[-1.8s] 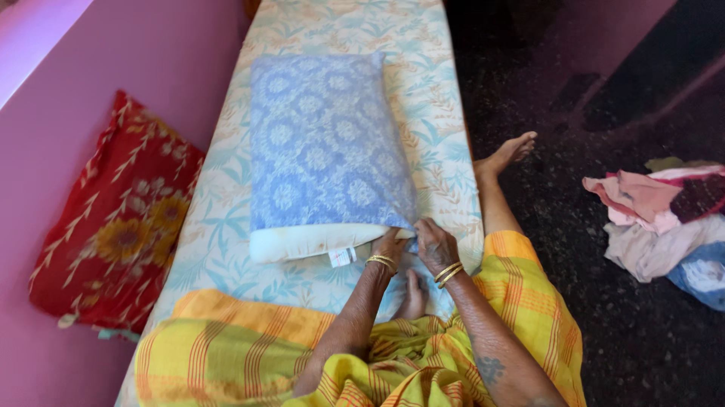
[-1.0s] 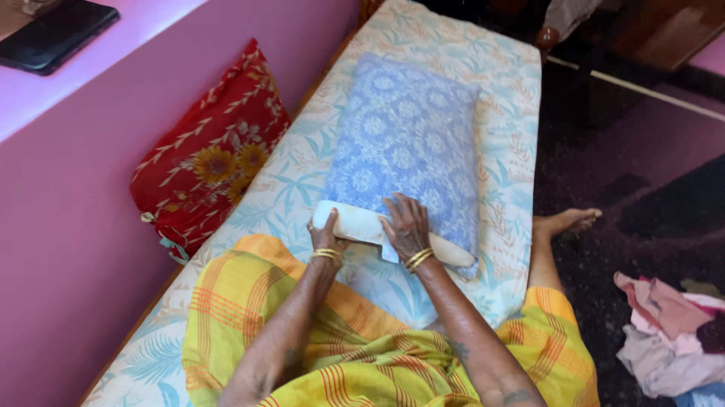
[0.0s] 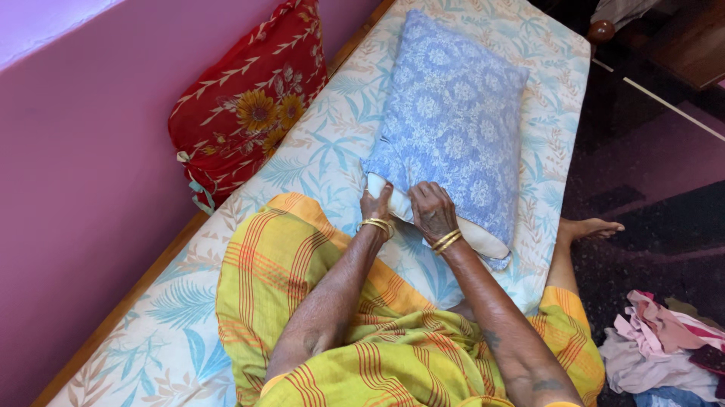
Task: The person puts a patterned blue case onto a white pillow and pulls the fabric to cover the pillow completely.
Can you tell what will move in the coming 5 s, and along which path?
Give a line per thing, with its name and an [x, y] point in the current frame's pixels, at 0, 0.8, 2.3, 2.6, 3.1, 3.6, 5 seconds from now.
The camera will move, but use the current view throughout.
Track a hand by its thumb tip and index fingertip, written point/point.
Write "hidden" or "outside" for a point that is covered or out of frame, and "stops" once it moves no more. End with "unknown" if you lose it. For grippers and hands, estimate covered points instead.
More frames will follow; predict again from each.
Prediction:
blue patterned pillowcase: [453, 127] [450, 124] [481, 130] [474, 137] [485, 131] [489, 131] [485, 126]
white pillow: [399, 203] [481, 237] [477, 236] [471, 246] [421, 212] [454, 222] [436, 211]
left hand: [389, 185]/[384, 183] [397, 185]/[395, 179] [407, 191]/[401, 186] [381, 182]/[387, 184] [406, 191]/[402, 185] [446, 210]/[446, 213] [448, 215]/[446, 218]
right hand: [413, 198]/[412, 194] [373, 184]/[373, 187] [429, 196]/[429, 194] [423, 212]/[424, 208] [445, 215]/[455, 195] [483, 224]/[490, 203] [510, 239]/[526, 223]

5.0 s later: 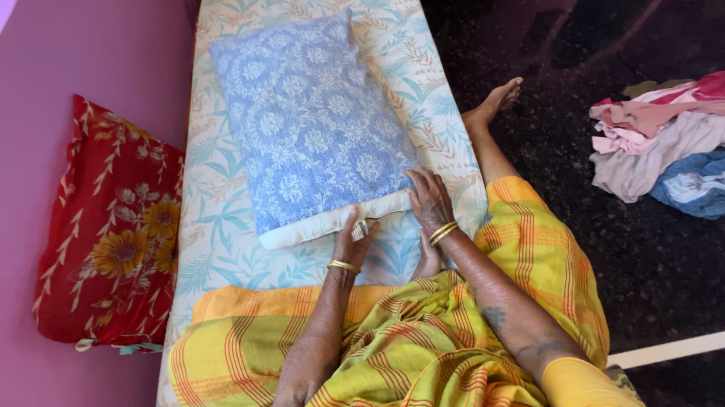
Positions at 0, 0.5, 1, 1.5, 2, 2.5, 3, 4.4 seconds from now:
blue patterned pillowcase: [310, 122] [314, 123] [317, 124] [311, 122] [311, 120] [294, 122] [295, 122] [312, 121]
white pillow: [335, 220] [334, 221] [337, 222] [319, 223] [331, 215] [312, 216] [321, 213] [340, 208]
left hand: [352, 211]/[356, 212] [377, 216]/[383, 211] [373, 204]/[373, 209] [365, 196]/[368, 193] [390, 194]/[390, 192] [372, 189]/[375, 182] [366, 181]/[365, 175] [394, 215]/[380, 209]
right hand: [410, 193]/[409, 171] [409, 198]/[409, 176] [413, 182]/[414, 181] [412, 187]/[413, 185] [418, 184]/[419, 170] [407, 177]/[408, 180] [405, 196]/[406, 190] [431, 174]/[434, 184]

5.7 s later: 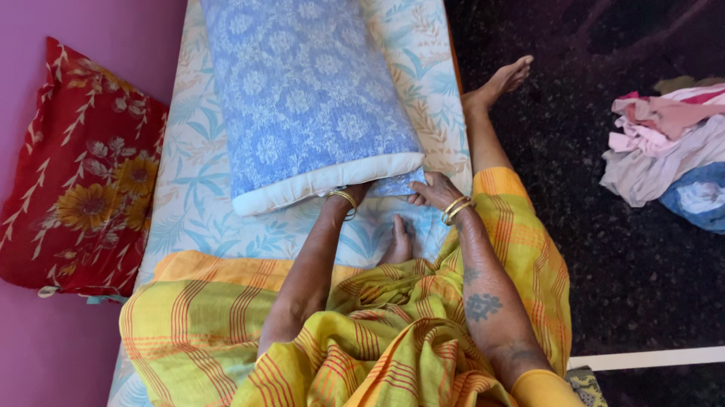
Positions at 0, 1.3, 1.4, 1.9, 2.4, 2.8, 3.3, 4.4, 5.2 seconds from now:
blue patterned pillowcase: [308, 85] [305, 88] [308, 86] [301, 95] [297, 101] [291, 102] [289, 100] [290, 109] [292, 96]
left hand: [372, 180]/[370, 172] [370, 210]/[367, 197] [356, 218]/[352, 207] [288, 219]/[286, 208] [268, 222]/[265, 211] [257, 216]/[254, 207] [244, 204]/[234, 194] [264, 212]/[258, 206] [263, 201]/[258, 200]
right hand: [412, 185]/[413, 190] [427, 186]/[415, 180] [428, 185]/[415, 179] [418, 183]/[413, 177] [408, 196]/[409, 183] [402, 192]/[407, 183] [399, 190]/[409, 182] [400, 192]/[408, 182] [402, 179]/[406, 177]

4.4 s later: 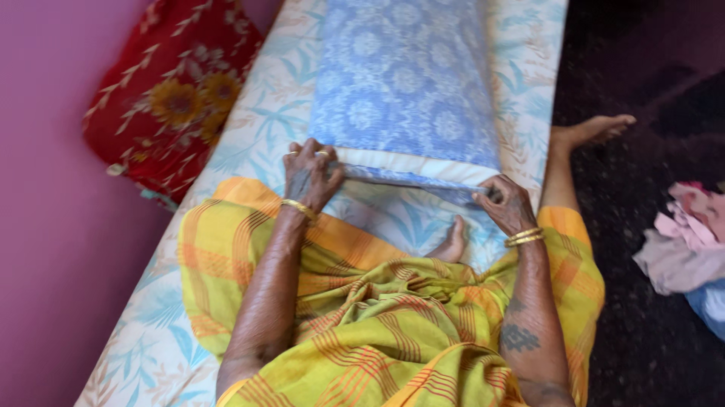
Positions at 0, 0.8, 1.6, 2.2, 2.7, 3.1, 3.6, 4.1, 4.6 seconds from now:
blue patterned pillowcase: [404, 77] [411, 65] [427, 67] [412, 76] [420, 76] [418, 79] [407, 94] stops
white pillow: [413, 165] [418, 163] [425, 162] [416, 163] [433, 160] [416, 164] [395, 170] [400, 163] hidden
left hand: [340, 169]/[336, 162] [342, 158]/[338, 156] [354, 154]/[350, 152] [350, 158]/[346, 157] [349, 150]/[343, 149] [348, 150]/[345, 149] [333, 141]/[332, 142] [352, 169]/[349, 155] [356, 159]/[352, 155]
right hand: [473, 196]/[484, 189] [479, 185]/[484, 184] [488, 184]/[494, 180] [480, 180]/[486, 177] [494, 172]/[495, 171] [490, 176]/[492, 174] [481, 179]/[487, 174] [476, 181]/[483, 167] [491, 178]/[497, 171]

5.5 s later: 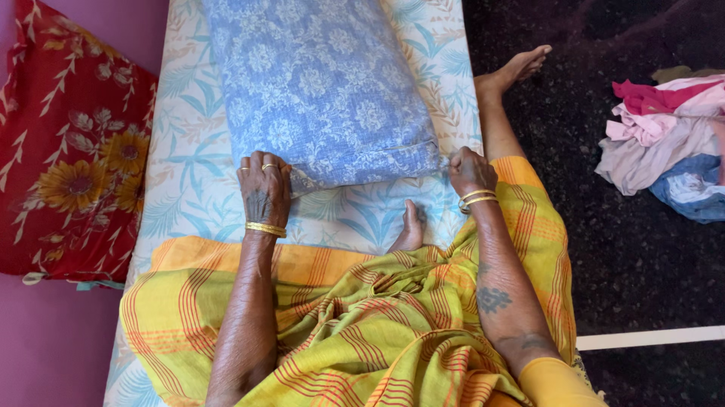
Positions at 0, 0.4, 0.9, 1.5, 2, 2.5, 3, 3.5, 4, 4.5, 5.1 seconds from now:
white pillow: hidden hidden [361, 153] [365, 159] [365, 160] [408, 146] [371, 154] [336, 161] [331, 164] [352, 161] [343, 164]
left hand: [288, 167]/[281, 165] [292, 169]/[288, 162] [285, 172]/[279, 169] [295, 179]/[296, 170] [321, 181]/[317, 177] [312, 171]/[314, 168] [313, 174]/[315, 163] [313, 173]/[312, 164] [311, 173]/[307, 168] [302, 174]/[296, 168] [305, 172]/[298, 163]
right hand: [452, 165]/[456, 162] [435, 148]/[432, 131] [439, 140]/[440, 137] [446, 139]/[445, 134] [414, 161]/[418, 154] [424, 147]/[423, 140] [435, 145]/[434, 135] [433, 141]/[435, 136] [408, 153]/[409, 146] [406, 156]/[409, 151] [385, 168]/[388, 155]

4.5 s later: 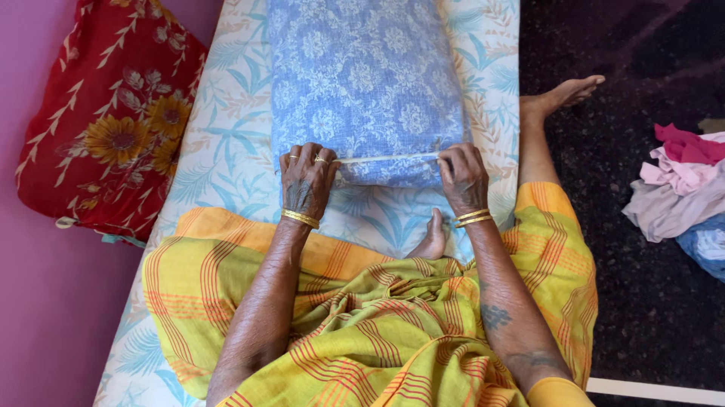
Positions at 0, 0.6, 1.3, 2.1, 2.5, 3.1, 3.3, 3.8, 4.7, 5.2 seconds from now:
blue patterned pillowcase: [362, 79] [360, 83] [354, 85] [352, 82] [364, 82] [374, 78] [367, 81] [346, 80] [342, 71] [339, 83]
white pillow: [387, 158] [379, 160] [393, 154] [408, 147] hidden hidden hidden hidden hidden hidden
left hand: [338, 164]/[332, 157] [341, 162]/[335, 153] [335, 165]/[334, 159] [332, 170]/[329, 160] [377, 186]/[375, 175] [382, 197]/[394, 172] [319, 169]/[321, 160] [278, 172]/[275, 164] [296, 191]/[291, 180] [252, 171]/[246, 161]
right hand: [441, 160]/[445, 156] [419, 169]/[425, 156] [408, 156]/[412, 155] [468, 155]/[471, 145] [469, 148]/[470, 145] [463, 153]/[467, 146] [422, 168]/[421, 160] [333, 198]/[316, 177] [289, 179]/[287, 171] [289, 164]/[290, 163]

